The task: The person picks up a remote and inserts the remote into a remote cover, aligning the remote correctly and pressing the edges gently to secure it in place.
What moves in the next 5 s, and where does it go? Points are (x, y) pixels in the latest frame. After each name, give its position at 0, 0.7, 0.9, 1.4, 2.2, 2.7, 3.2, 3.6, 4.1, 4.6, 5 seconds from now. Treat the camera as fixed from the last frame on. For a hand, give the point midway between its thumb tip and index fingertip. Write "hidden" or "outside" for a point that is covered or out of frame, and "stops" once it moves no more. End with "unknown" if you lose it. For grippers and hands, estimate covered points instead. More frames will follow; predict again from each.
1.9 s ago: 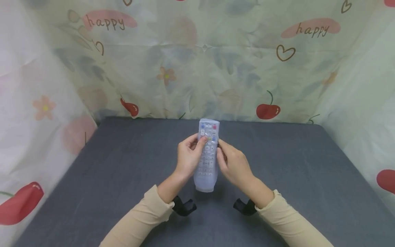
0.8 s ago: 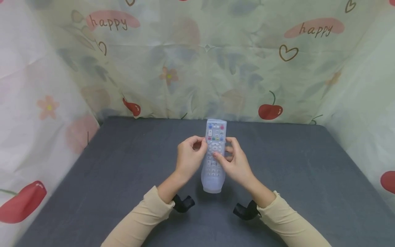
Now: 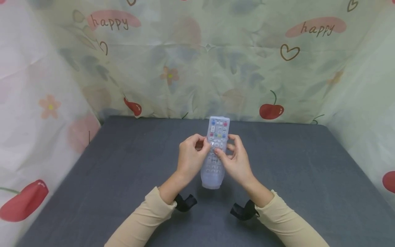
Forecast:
white remote control: (216, 150) (214, 154) (214, 152) (216, 153) (213, 154) (213, 150) (219, 149) (221, 147) (222, 146) (226, 159) (221, 160)
translucent silicone remote cover: (215, 154) (214, 158) (214, 156) (216, 157) (214, 158) (212, 154) (218, 152) (221, 151) (221, 148) (228, 160) (223, 166)
left hand: (208, 141) (210, 142) (211, 139) (214, 140) (212, 139) (213, 135) (214, 139) (219, 153) (219, 152) (215, 151) (205, 142)
right hand: (218, 143) (215, 145) (214, 147) (223, 139) (225, 147) (219, 142) (220, 143) (223, 141) (224, 143) (225, 148) (222, 152)

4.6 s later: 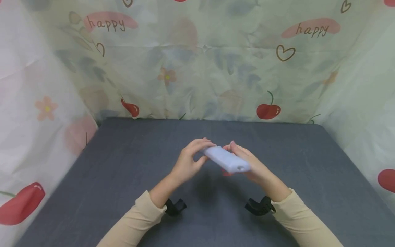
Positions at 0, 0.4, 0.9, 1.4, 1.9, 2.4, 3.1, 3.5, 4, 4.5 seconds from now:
white remote control: (223, 158) (219, 160) (212, 163) (214, 167) (215, 169) (214, 171) (214, 175) (212, 176) (212, 178) (210, 179)
translucent silicone remote cover: (226, 160) (220, 166) (213, 169) (215, 172) (216, 174) (214, 176) (214, 180) (212, 182) stops
left hand: (213, 151) (203, 142) (205, 141) (210, 145) (210, 143) (210, 144) (211, 148) stops
right hand: (223, 148) (220, 152) (214, 157) (219, 144) (221, 146) (220, 148) (218, 154) (218, 156) (220, 152) (223, 152)

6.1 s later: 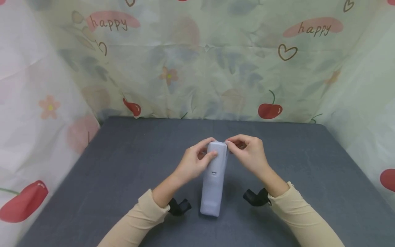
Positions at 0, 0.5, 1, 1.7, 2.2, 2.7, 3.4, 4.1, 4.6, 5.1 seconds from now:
white remote control: (214, 178) (214, 172) (216, 169) (215, 168) (214, 167) (214, 167) (219, 167) (219, 171) (217, 175) (214, 174)
translucent silicone remote cover: (214, 181) (214, 175) (216, 171) (215, 170) (214, 169) (214, 169) (219, 169) (219, 173) (217, 176) (214, 175)
left hand: (217, 147) (219, 145) (221, 141) (214, 138) (214, 139) (214, 140) (207, 145) (209, 151) (209, 153) (205, 141)
right hand: (226, 142) (228, 141) (229, 145) (220, 141) (219, 142) (218, 144) (222, 145) (219, 150) (217, 152) (216, 147)

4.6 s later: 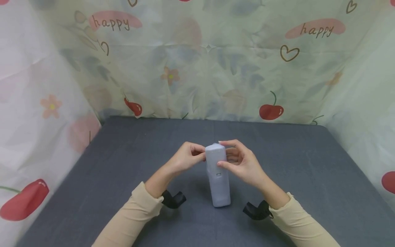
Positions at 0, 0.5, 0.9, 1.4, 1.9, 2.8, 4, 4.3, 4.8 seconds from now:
white remote control: (218, 176) (215, 174) (214, 177) (214, 170) (212, 169) (215, 164) (212, 168) stops
translucent silicone remote cover: (218, 177) (215, 176) (214, 179) (214, 172) (212, 169) (215, 164) (212, 169) stops
left hand: (210, 154) (206, 142) (204, 140) (203, 141) (206, 144) (204, 138) (211, 141) stops
right hand: (218, 152) (217, 147) (216, 150) (216, 145) (215, 143) (218, 138) (216, 146) (217, 141) (220, 142)

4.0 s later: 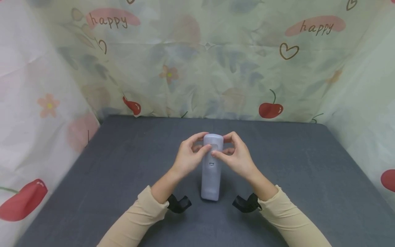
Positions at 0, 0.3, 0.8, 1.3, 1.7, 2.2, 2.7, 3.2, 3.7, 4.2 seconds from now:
white remote control: (212, 167) (211, 167) (214, 167) (214, 167) (214, 168) (215, 167) (215, 170) (215, 172) (215, 163) (215, 148)
translucent silicone remote cover: (212, 168) (211, 167) (214, 167) (214, 167) (214, 168) (215, 167) (215, 170) (215, 172) (215, 163) (215, 148)
left hand: (210, 140) (209, 139) (211, 140) (211, 139) (211, 140) (212, 140) (209, 142) (208, 147) (209, 139) (210, 149)
right hand: (216, 145) (216, 140) (219, 141) (220, 140) (222, 140) (220, 138) (217, 143) (217, 147) (218, 143) (217, 149)

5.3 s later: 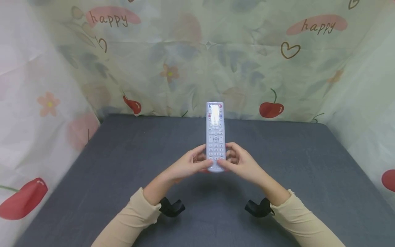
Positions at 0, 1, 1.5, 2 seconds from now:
white remote control: (215, 137) (214, 147) (214, 154) (214, 157)
translucent silicone remote cover: (215, 137) (214, 147) (214, 154) (214, 157)
left hand: (213, 150) (209, 159) (209, 163) (210, 167)
right hand: (218, 154) (218, 160) (218, 165) (217, 168)

